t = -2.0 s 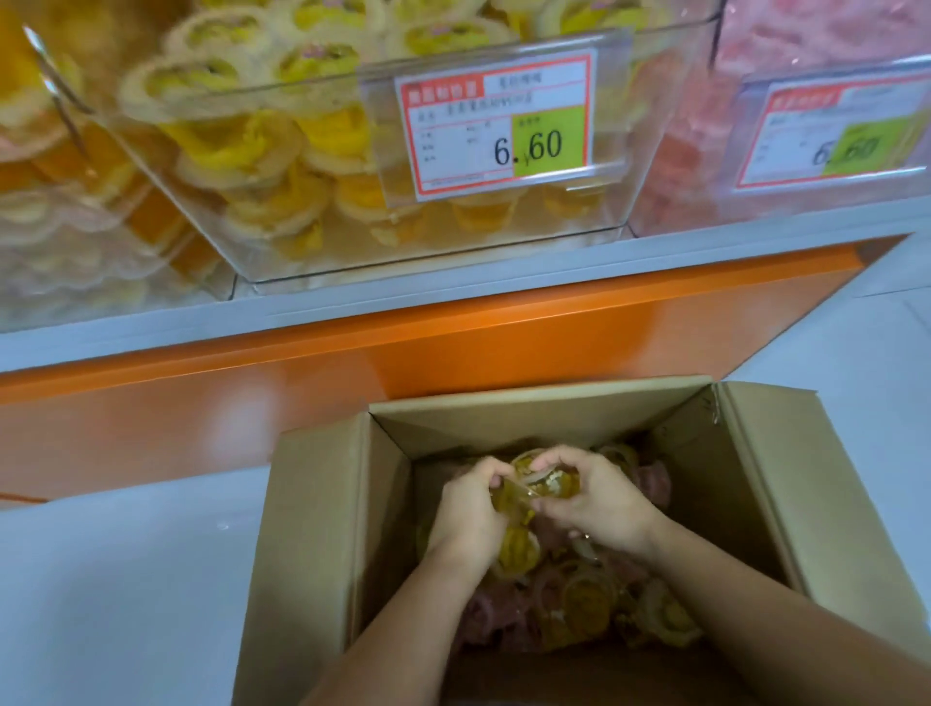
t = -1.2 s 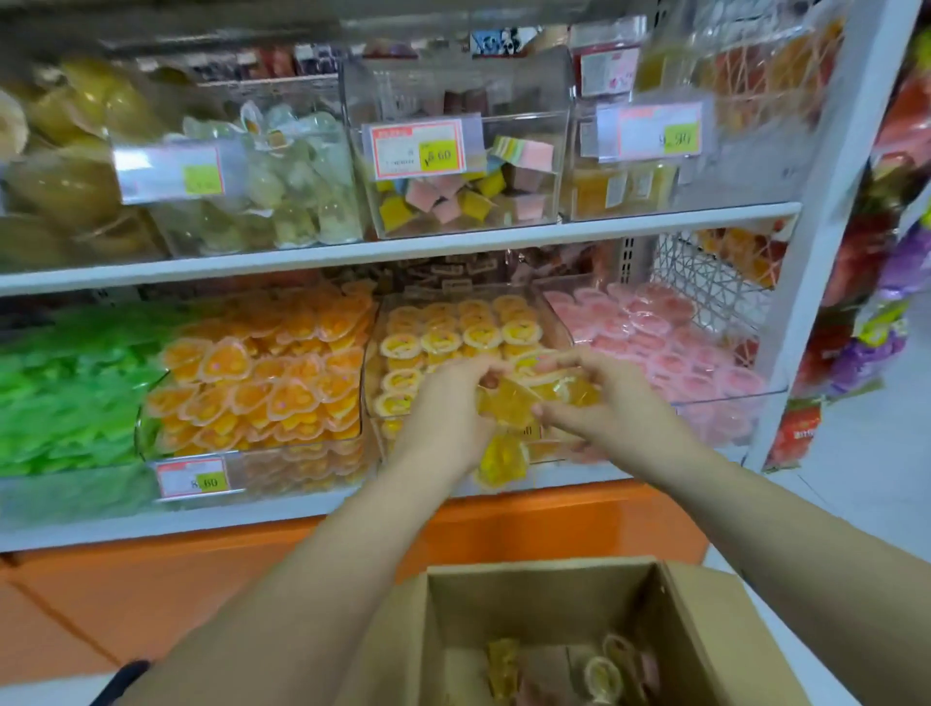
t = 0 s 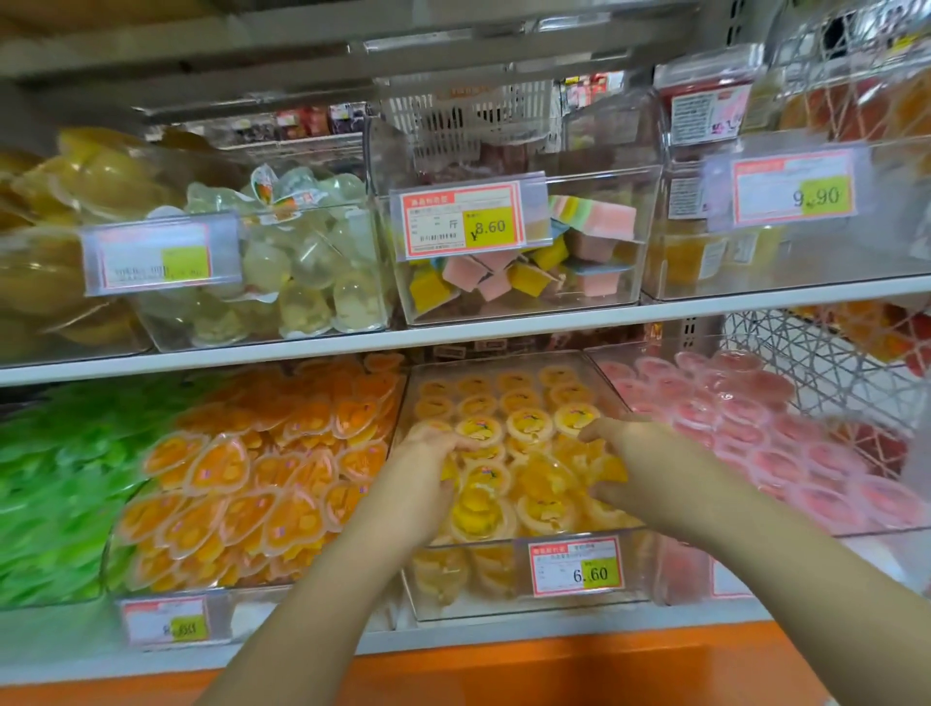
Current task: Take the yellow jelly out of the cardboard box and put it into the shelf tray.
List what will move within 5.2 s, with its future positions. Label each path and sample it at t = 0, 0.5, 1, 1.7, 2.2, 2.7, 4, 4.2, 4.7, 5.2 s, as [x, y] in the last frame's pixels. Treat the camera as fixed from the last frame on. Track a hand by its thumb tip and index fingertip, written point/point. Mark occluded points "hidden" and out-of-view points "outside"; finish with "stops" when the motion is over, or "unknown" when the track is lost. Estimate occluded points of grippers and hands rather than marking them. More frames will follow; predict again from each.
yellow jelly cup: hidden [425, 477] [410, 442] [431, 434] [421, 467] hidden [422, 467] stops
yellow jelly cup: hidden hidden hidden [480, 507] [480, 507] [475, 460] [474, 462] [477, 463] hidden hidden
left hand: [442, 474]/[485, 437] [405, 442]/[432, 420] [397, 456]/[415, 403] [394, 440]/[404, 440] [388, 457]/[406, 441] [447, 456]/[461, 423] [425, 476]/[450, 445] [426, 472]/[449, 437] [555, 465]/[560, 437] [545, 482]/[543, 473]
right hand: [585, 482]/[569, 422] [445, 469]/[434, 435] [412, 436]/[424, 436] [449, 426]/[445, 420] [434, 440]/[442, 426] [469, 417]/[485, 469] [479, 478]/[464, 453] [517, 439]/[502, 415] [586, 437]/[565, 403] [603, 433]/[593, 430]

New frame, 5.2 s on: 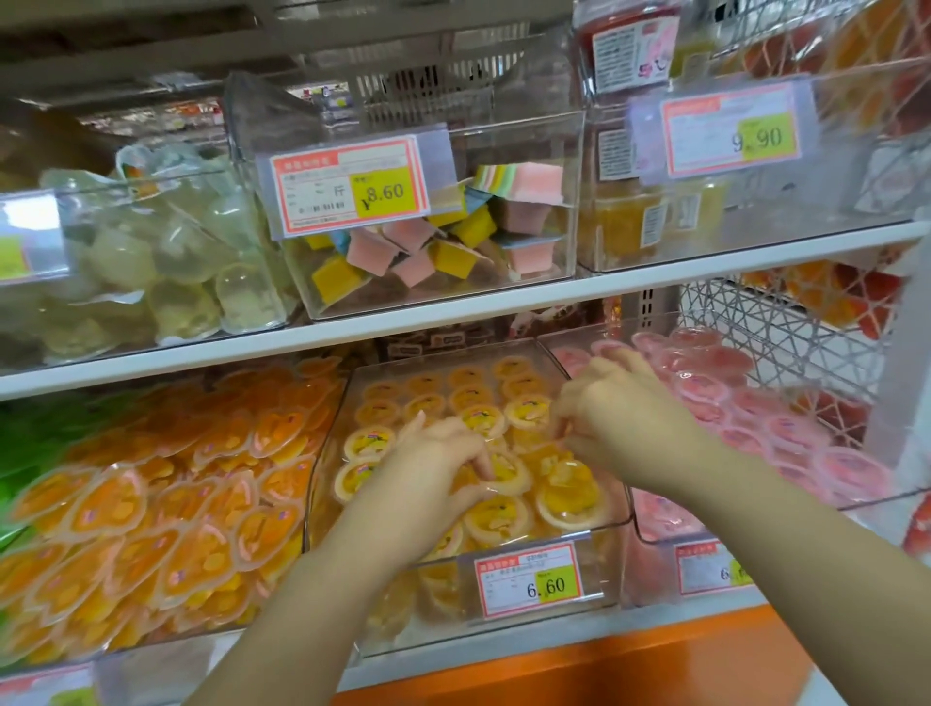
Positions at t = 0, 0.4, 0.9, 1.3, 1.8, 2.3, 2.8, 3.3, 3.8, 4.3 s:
yellow jelly cup: [503, 469] [488, 455] [483, 455] [497, 473] [485, 410] [495, 446] [481, 458] [481, 460] [487, 459] [489, 457]
left hand: [492, 487]/[488, 478] [489, 461]/[481, 460] [517, 460]/[477, 403] [508, 442]/[503, 417] [475, 409]/[471, 386] [475, 430]/[478, 382] [443, 481]/[446, 455] [483, 468]/[493, 430] [472, 473]/[504, 429] [476, 481]/[502, 434]
right hand: [554, 427]/[544, 424] [569, 441]/[559, 435] [585, 431]/[567, 433] [521, 427]/[510, 407] [501, 400]/[516, 409] [489, 460]/[480, 414] [478, 470]/[487, 427] [542, 431]/[542, 412] [546, 437]/[530, 433] [546, 447]/[561, 433]

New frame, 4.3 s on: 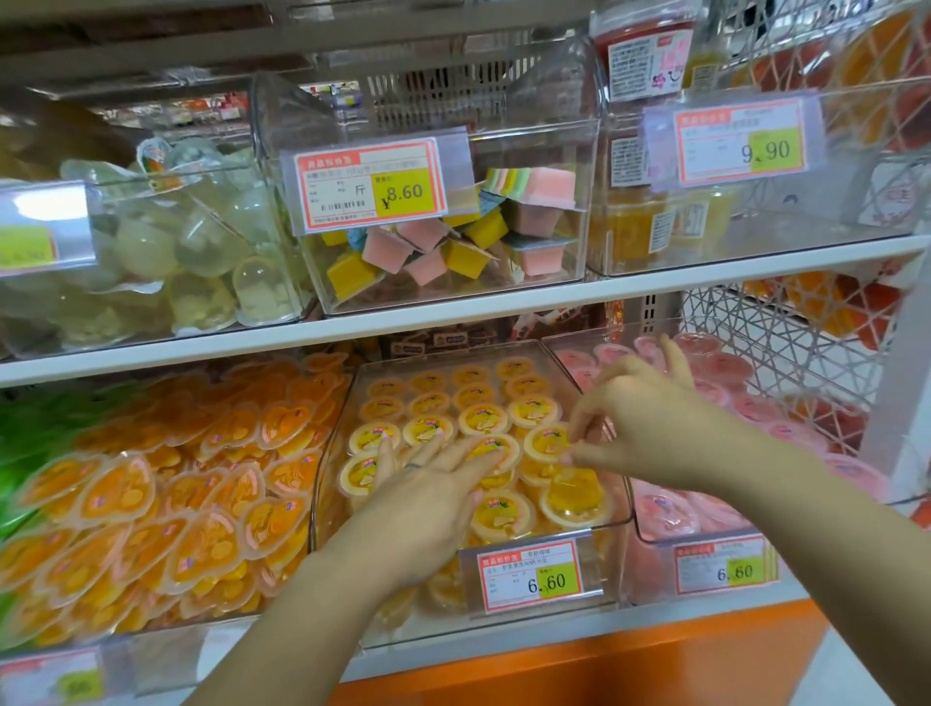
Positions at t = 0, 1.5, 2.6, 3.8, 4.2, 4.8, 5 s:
yellow jelly cup: [573, 493] [568, 397] [612, 437] [576, 476] stops
left hand: [480, 478]/[506, 433] [551, 415]/[545, 426] [573, 456]/[539, 428] [513, 474]/[538, 459] outside outside outside
right hand: [550, 445]/[565, 433] [564, 445]/[580, 403] [604, 486]/[607, 429] [590, 528]/[592, 481] outside outside outside

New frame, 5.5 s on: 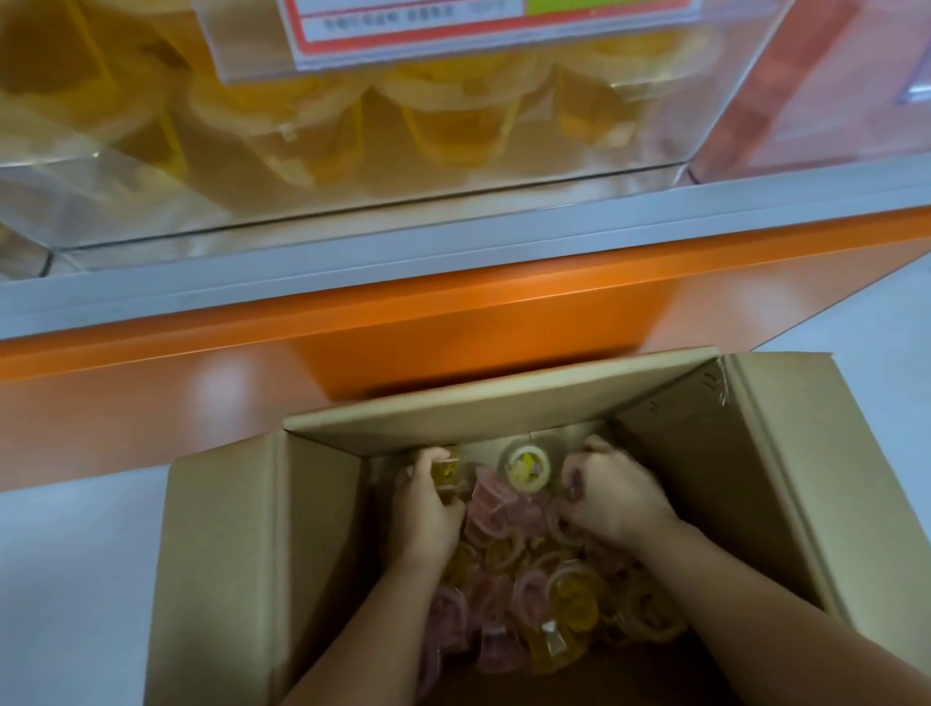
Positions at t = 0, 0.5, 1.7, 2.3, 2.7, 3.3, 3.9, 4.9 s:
pair of yellow jelly cups: [448, 475] [432, 471] [427, 522] hidden hidden hidden hidden hidden
yellow jelly cup: [527, 467] [514, 456] [558, 521] hidden hidden hidden hidden hidden
left hand: [460, 496]/[452, 454] [448, 494]/[438, 447] [467, 555]/[455, 479] unknown
right hand: [550, 501]/[565, 492] [539, 478]/[517, 425] [607, 529]/[544, 479] unknown

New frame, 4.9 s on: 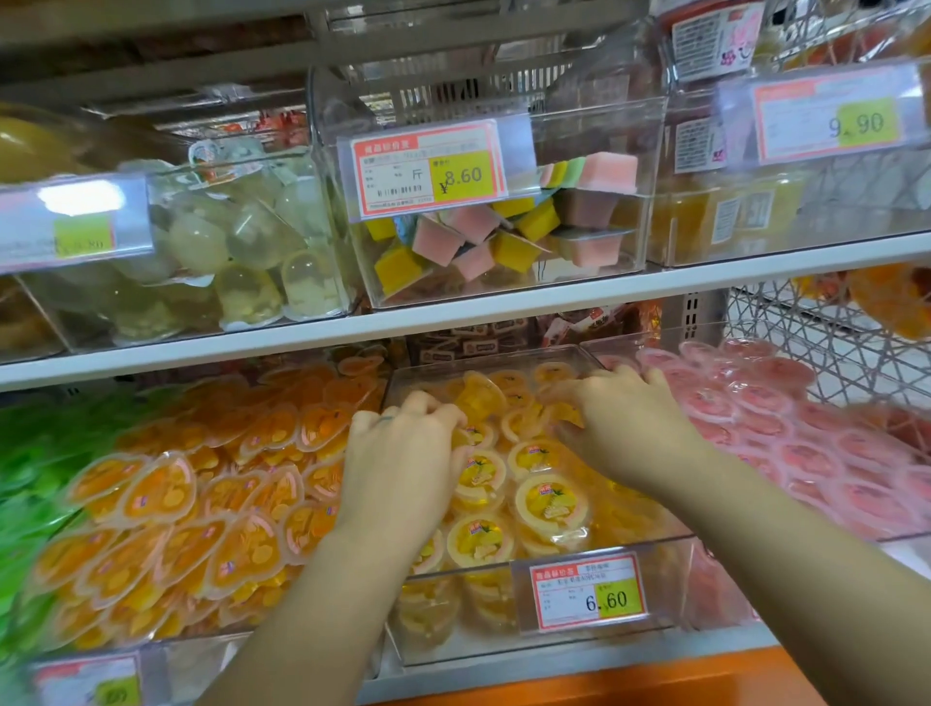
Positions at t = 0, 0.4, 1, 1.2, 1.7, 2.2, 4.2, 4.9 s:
yellow jelly cup: [529, 421] [546, 398] [494, 473] [473, 515] [466, 521] [469, 517] [477, 517] [477, 517]
left hand: [479, 427]/[471, 395] [449, 441]/[448, 431] [415, 537]/[403, 536] [401, 590]/[382, 570] [406, 561]/[422, 526] [402, 560]/[419, 527] [357, 442]/[379, 433] outside
right hand: [541, 404]/[529, 373] [550, 395]/[552, 373] [516, 493]/[501, 461] [492, 520]/[473, 497] [448, 580]/[462, 518] [492, 535]/[514, 546] [416, 384]/[427, 364] [612, 679]/[583, 653]

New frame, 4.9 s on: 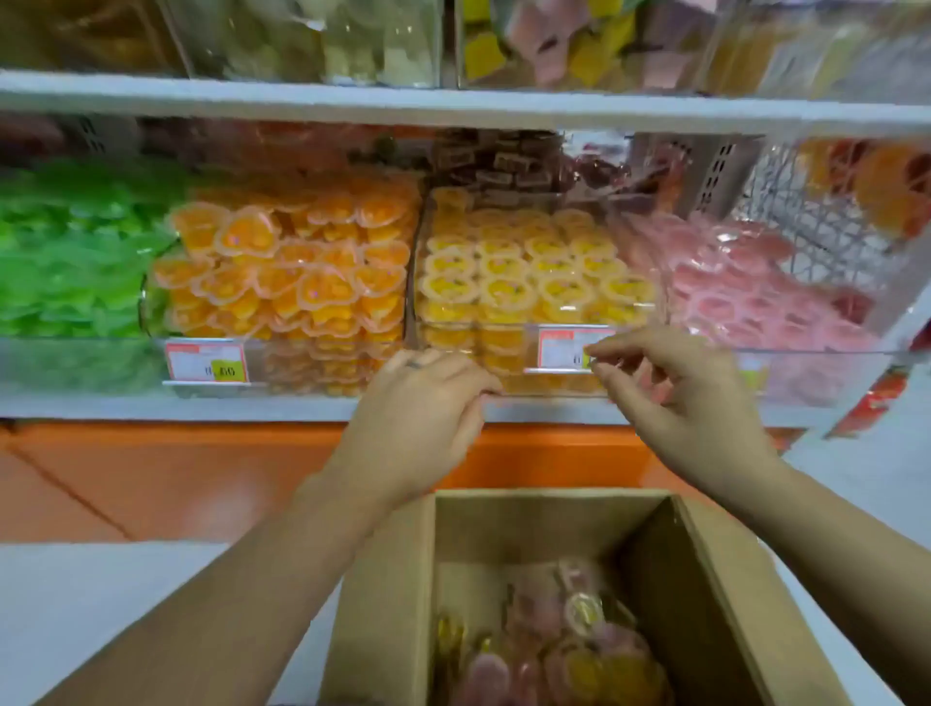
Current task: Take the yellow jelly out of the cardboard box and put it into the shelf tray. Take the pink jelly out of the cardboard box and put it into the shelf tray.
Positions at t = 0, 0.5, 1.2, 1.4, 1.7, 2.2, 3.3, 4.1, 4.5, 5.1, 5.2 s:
pink jelly cups: [535, 604] [535, 604] [540, 612] [534, 606] [541, 585] [630, 517] [805, 286] [925, 285] [918, 281] [812, 252] [805, 253]
left hand: [483, 398]/[493, 401] [516, 584]/[525, 572] [538, 632]/[538, 588] [527, 616]/[530, 587] [529, 591]/[531, 560] [633, 531]/[654, 476] [728, 321]/[745, 272] [886, 292]/[912, 280] [928, 322]/outside [830, 269]/[817, 235] [816, 269]/[808, 237]
right hand: [598, 368]/[581, 357] [619, 627]/[609, 610] [542, 611]/[535, 586] [542, 611]/[536, 581] [549, 599]/[543, 570] [640, 560]/[623, 512] [849, 301]/[849, 261] outside [925, 293]/[928, 282] outside outside

